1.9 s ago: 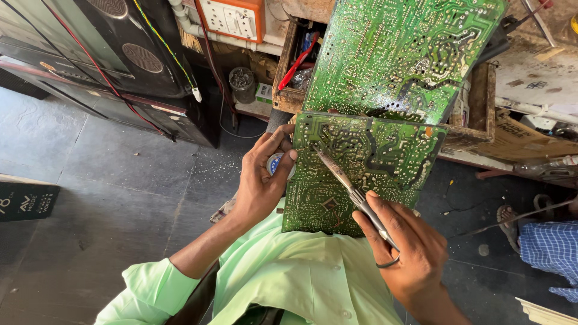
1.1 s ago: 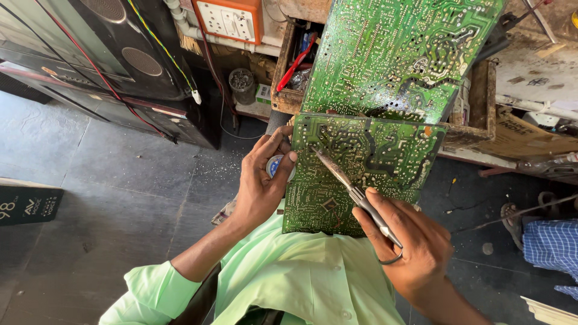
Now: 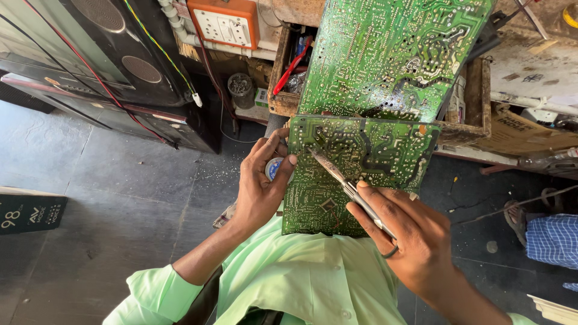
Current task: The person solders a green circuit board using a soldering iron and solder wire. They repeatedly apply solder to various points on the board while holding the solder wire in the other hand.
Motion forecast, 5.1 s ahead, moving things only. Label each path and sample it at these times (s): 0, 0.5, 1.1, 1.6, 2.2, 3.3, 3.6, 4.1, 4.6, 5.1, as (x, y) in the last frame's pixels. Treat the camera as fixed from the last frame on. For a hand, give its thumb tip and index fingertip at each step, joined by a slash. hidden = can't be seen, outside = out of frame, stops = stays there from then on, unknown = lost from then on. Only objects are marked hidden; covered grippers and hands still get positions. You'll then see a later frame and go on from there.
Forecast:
soldering iron with black handle: (354, 194) (360, 193) (362, 196) (364, 192) (363, 154) (406, 173) (539, 154) outside outside outside
small solder wire spool with blue label: (275, 169) (276, 171) (278, 176) (191, 157) (277, 178) (305, 195) (308, 176) (574, 33) hidden hidden
left hand: (294, 159)/(291, 131) (297, 165)/(290, 136) (296, 174)/(288, 171) (211, 162)/(213, 158) (300, 183)/(300, 180) (330, 201)/(331, 199) (339, 177)/(336, 170) outside outside (562, 31)/(559, 22)
right hand: (355, 206)/(364, 183) (364, 207)/(374, 184) (368, 212)/(377, 189) (372, 205)/(375, 177) (356, 189)/(365, 171) (403, 194)/(408, 191) (493, 189)/(517, 177) outside outside outside

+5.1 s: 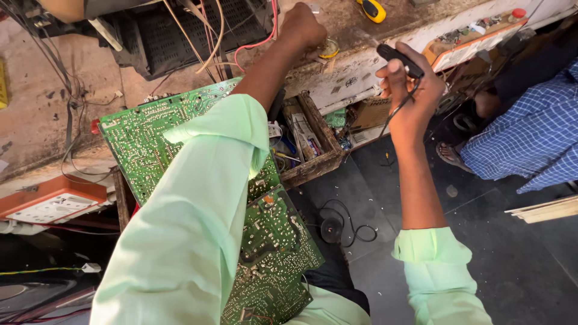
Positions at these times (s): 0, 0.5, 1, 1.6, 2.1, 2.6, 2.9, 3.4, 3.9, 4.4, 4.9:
soldering iron with black handle: (385, 51) (357, 49) (353, 48) (353, 46) (389, 59) (292, 210) (221, 322) outside stops
left hand: (313, 35)/(308, 28) (307, 29)/(300, 19) (310, 30)/(303, 33) (309, 31)/(302, 27) (338, 31)/(339, 27) outside outside outside outside stops
right hand: (395, 62)/(398, 44) (366, 56)/(366, 44) (363, 56)/(363, 42) (365, 50)/(364, 42) (360, 85)/(359, 73) unknown

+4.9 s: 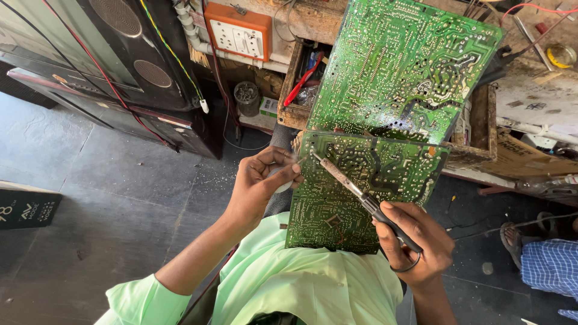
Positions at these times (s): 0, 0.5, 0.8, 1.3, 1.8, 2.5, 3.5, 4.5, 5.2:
soldering iron with black handle: (368, 202) (364, 207) (361, 207) (365, 204) (360, 212) (360, 207) stops
right hand: (381, 219)/(387, 202) (372, 225)/(381, 209) (371, 226)/(379, 211) (373, 222)/(385, 204) (362, 227)/(376, 212) (363, 225)/(377, 207) stops

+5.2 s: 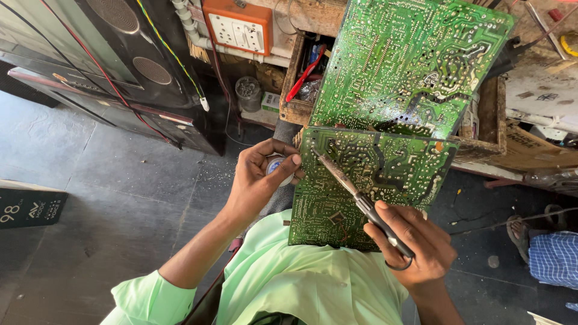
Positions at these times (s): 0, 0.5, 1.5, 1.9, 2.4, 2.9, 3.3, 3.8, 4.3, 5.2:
soldering iron with black handle: (363, 202) (365, 203) (379, 208) (424, 195) (410, 197) (384, 205) (375, 202) (372, 204) stops
small solder wire spool with blue label: (279, 169) (275, 171) (249, 170) (243, 162) (236, 155) (284, 173) stops
left hand: (298, 160)/(299, 158) (299, 165)/(296, 165) (273, 170)/(273, 167) (200, 174)/(197, 173) (239, 145)/(240, 147) (298, 163)/(297, 164) (299, 162)/(300, 162) (298, 161)/(299, 160) (301, 160)/(301, 160) (305, 159)/(304, 159)
right hand: (367, 222)/(382, 203) (371, 221)/(383, 202) (397, 247)/(389, 205) (442, 194)/(426, 196) (420, 221)/(434, 198) (394, 217)/(407, 199) (381, 216)/(394, 202) (378, 223)/(390, 206) (378, 222)/(391, 203) (371, 224)/(386, 206)

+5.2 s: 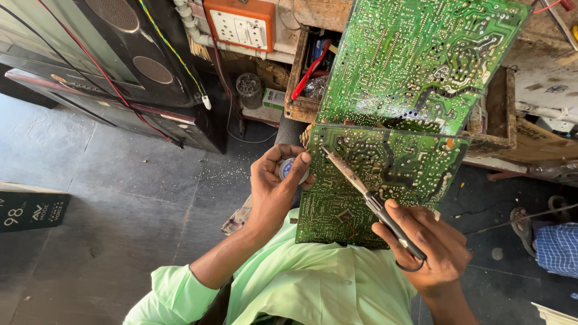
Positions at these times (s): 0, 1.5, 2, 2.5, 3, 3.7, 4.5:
soldering iron with black handle: (374, 201) (377, 200) (377, 200) (379, 200) (383, 206) (425, 195) (395, 206)
small solder wire spool with blue label: (291, 170) (290, 170) (289, 170) (291, 171) (264, 168) (210, 140) (295, 171)
left hand: (308, 156)/(307, 156) (312, 163)/(311, 162) (313, 164)/(314, 164) (315, 166)/(315, 163) (285, 166)/(287, 164) (220, 136)/(219, 137) (309, 152)/(309, 159)
right hand: (376, 220)/(391, 202) (383, 218)/(397, 200) (384, 217)/(398, 200) (386, 216)/(398, 199) (398, 233)/(399, 204) (420, 212)/(428, 193) (407, 223)/(417, 205)

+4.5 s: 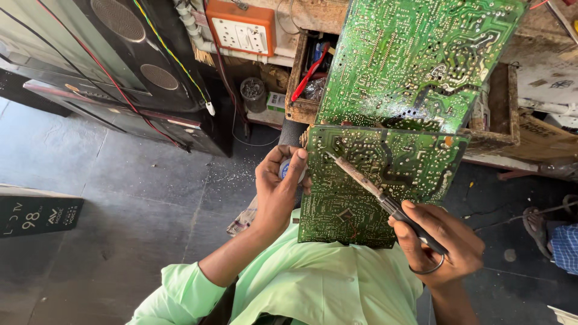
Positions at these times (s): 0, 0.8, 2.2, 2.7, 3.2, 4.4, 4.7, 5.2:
soldering iron with black handle: (387, 201) (379, 199) (371, 199) (371, 201) (373, 197) (373, 194) (377, 192) (382, 188)
small solder wire spool with blue label: (290, 170) (290, 168) (289, 171) (298, 174) (300, 174) stops
left hand: (303, 151)/(304, 157) (302, 149)/(304, 156) (303, 152)/(304, 137) (302, 151)/(312, 132) stops
right hand: (400, 218)/(409, 200) (388, 213)/(398, 197) (379, 218)/(386, 199) (377, 219)/(384, 199) (378, 214)/(388, 194) (378, 211)/(387, 188) (382, 209)/(389, 188) (388, 205)/(395, 181)

